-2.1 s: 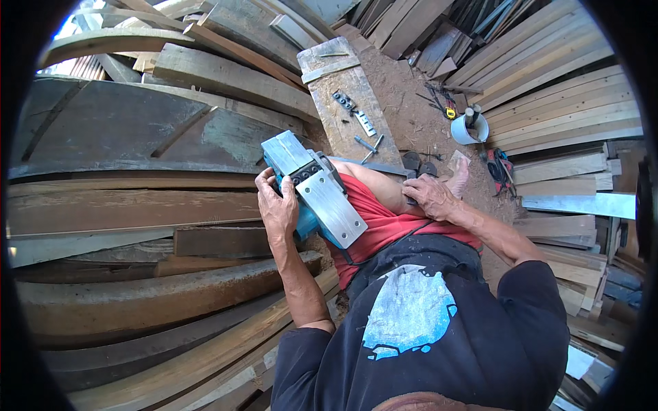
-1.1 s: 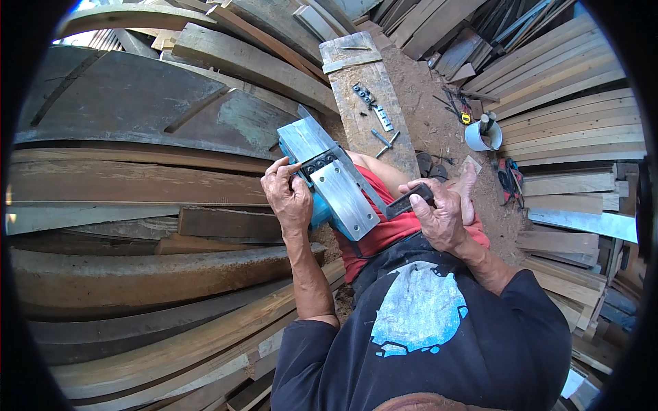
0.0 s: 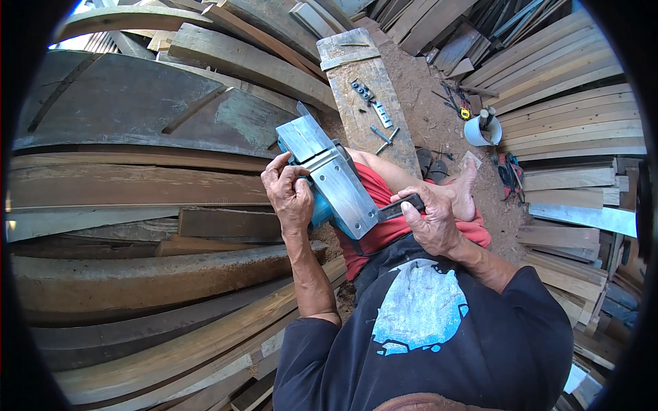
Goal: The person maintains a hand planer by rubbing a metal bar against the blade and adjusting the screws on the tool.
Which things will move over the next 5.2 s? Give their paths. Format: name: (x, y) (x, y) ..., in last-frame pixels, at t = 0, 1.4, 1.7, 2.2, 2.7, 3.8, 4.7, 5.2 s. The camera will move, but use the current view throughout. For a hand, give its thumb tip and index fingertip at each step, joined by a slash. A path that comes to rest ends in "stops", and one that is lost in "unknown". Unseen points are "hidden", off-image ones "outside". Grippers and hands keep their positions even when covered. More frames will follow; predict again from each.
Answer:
metal try square with black handle: (385, 214) (393, 207) (393, 208) (393, 208) (393, 207) (356, 233) (354, 233) (402, 148)
right hand: (404, 206)/(400, 195) (404, 207)/(401, 197) (405, 207)/(401, 198) (404, 208)/(400, 198) (404, 208)/(400, 198) (389, 223)/(383, 212) (392, 222)/(385, 213) (413, 138)/(410, 134)

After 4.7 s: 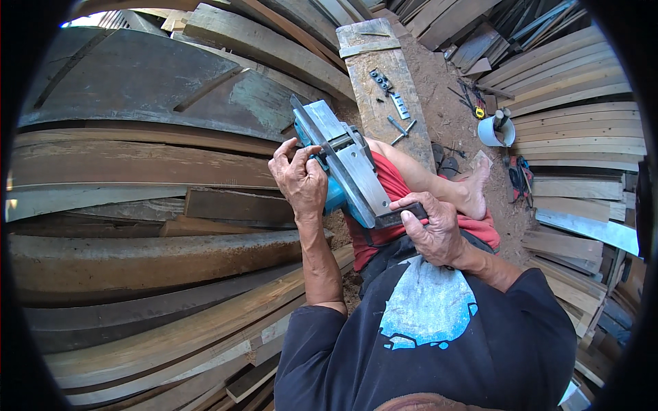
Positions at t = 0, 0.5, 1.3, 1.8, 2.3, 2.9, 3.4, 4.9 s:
metal try square with black handle: (381, 221) (433, 138) (392, 118) stops
T-handle socket wrench: (402, 130) (402, 130) (402, 130) (402, 129) (391, 115) (338, 136) (330, 141) (333, 136)
left hand: (304, 164)/(315, 150) (308, 160)/(312, 149) (323, 149)/(301, 136) (321, 149)/(302, 138) (317, 147)/(300, 136) (313, 147)/(299, 136) (310, 159)/(317, 145) (309, 161)/(316, 148)
right hand: (407, 214)/(400, 204) (430, 132)/(427, 127) (399, 143)/(396, 138) (401, 138)/(401, 133) (394, 124)/(393, 116) (347, 147)/(348, 146) (349, 154)/(345, 144) (355, 158)/(338, 134)

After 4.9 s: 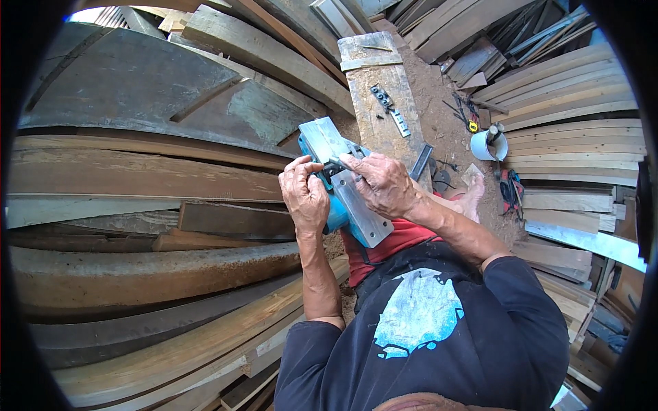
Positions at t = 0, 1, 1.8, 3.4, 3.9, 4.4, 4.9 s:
metal try square with black handle: (418, 167) (418, 167) (418, 167) (408, 164) (415, 220) (401, 238) (389, 243)
T-handle socket wrench: (345, 164) (339, 173) (390, 149) (411, 152) stops
left hand: (311, 179)/(317, 167) (325, 169)/(305, 155) (324, 169)/(303, 156) (318, 161)/(301, 151) (309, 174)/(309, 162) (305, 176)/(310, 161) (308, 179)/(317, 162)
right hand: (358, 178)/(342, 154) (355, 181)/(342, 173) (381, 152)/(374, 145) (415, 154)/(412, 147) (435, 196)/(429, 190) (420, 219)/(415, 212) (407, 227)/(403, 219)

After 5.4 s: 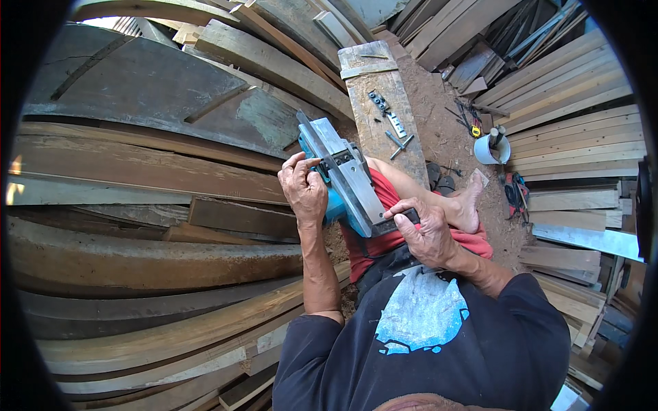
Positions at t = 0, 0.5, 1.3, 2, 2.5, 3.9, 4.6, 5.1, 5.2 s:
metal try square with black handle: (379, 228) (379, 228) (380, 229) (378, 230) (380, 228) (399, 206) (417, 159) (414, 171) (404, 157)
left hand: (307, 175)/(315, 161) (308, 177)/(318, 165) (308, 175)/(319, 161) (307, 176)/(318, 165) (305, 175)/(316, 162) (307, 177)/(318, 168) (310, 171)/(312, 163) (323, 167)/(302, 153) (323, 166)/(303, 151)
right hand: (398, 217)/(393, 210) (398, 217)/(394, 210) (398, 218)/(393, 211) (398, 221)/(393, 214) (398, 219)/(393, 214) (410, 203)/(407, 198) (416, 156)/(414, 155) (419, 160)/(423, 145) (415, 153)/(415, 136)

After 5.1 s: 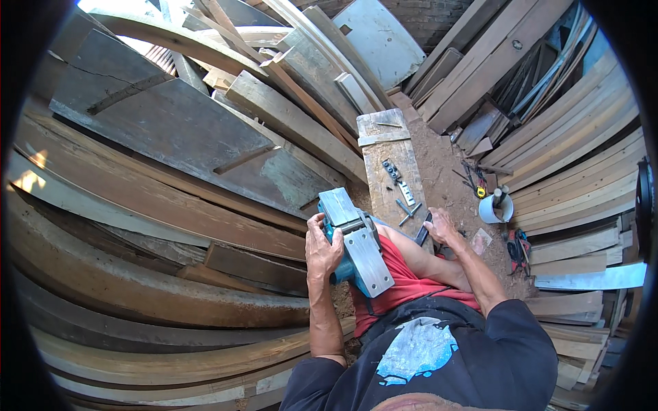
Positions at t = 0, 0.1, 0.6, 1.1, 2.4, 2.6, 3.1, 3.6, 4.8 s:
metal try square with black handle: (419, 238) (398, 218) stops
T-handle socket wrench: (408, 213) (408, 213) (399, 206) (389, 198) (338, 223) (345, 221) stops
left hand: (338, 230)/(320, 215) (338, 229)/(320, 214) (339, 229)/(320, 215) (329, 228)/(313, 214) (323, 238)/(330, 224) (324, 239)/(332, 227) (325, 240)/(333, 230) (324, 239)/(332, 229) (338, 231)/(322, 219)
right hand: (425, 225)/(430, 209) (422, 218)/(423, 202) (407, 219)/(404, 215) (400, 200)/(404, 197) (356, 236)/(357, 230) (358, 231)/(355, 228) (367, 245)/(355, 223) (364, 247)/(351, 222) (367, 242)/(354, 226)

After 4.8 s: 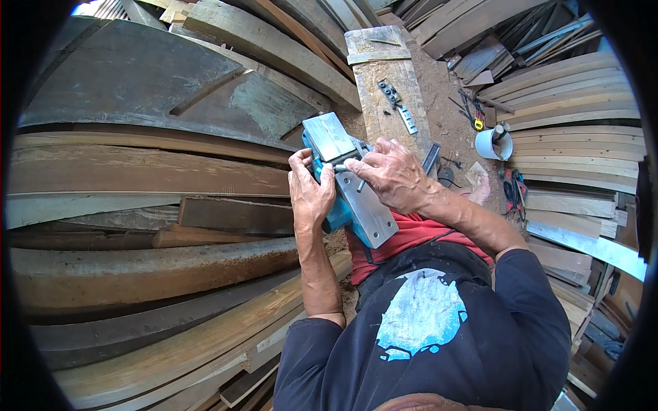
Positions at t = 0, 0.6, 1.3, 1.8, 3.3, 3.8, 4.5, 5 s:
T-handle socket wrench: (347, 169) (344, 169) (362, 159) (367, 158) (367, 155) (360, 160) (381, 150) (372, 150)
right hand: (366, 181)/(350, 162) (354, 178)/(348, 166) (367, 159)/(369, 160) (370, 158)/(369, 165) (384, 171)/(369, 152) (374, 168)/(370, 161) (387, 156)/(380, 148) (381, 167)/(373, 148)

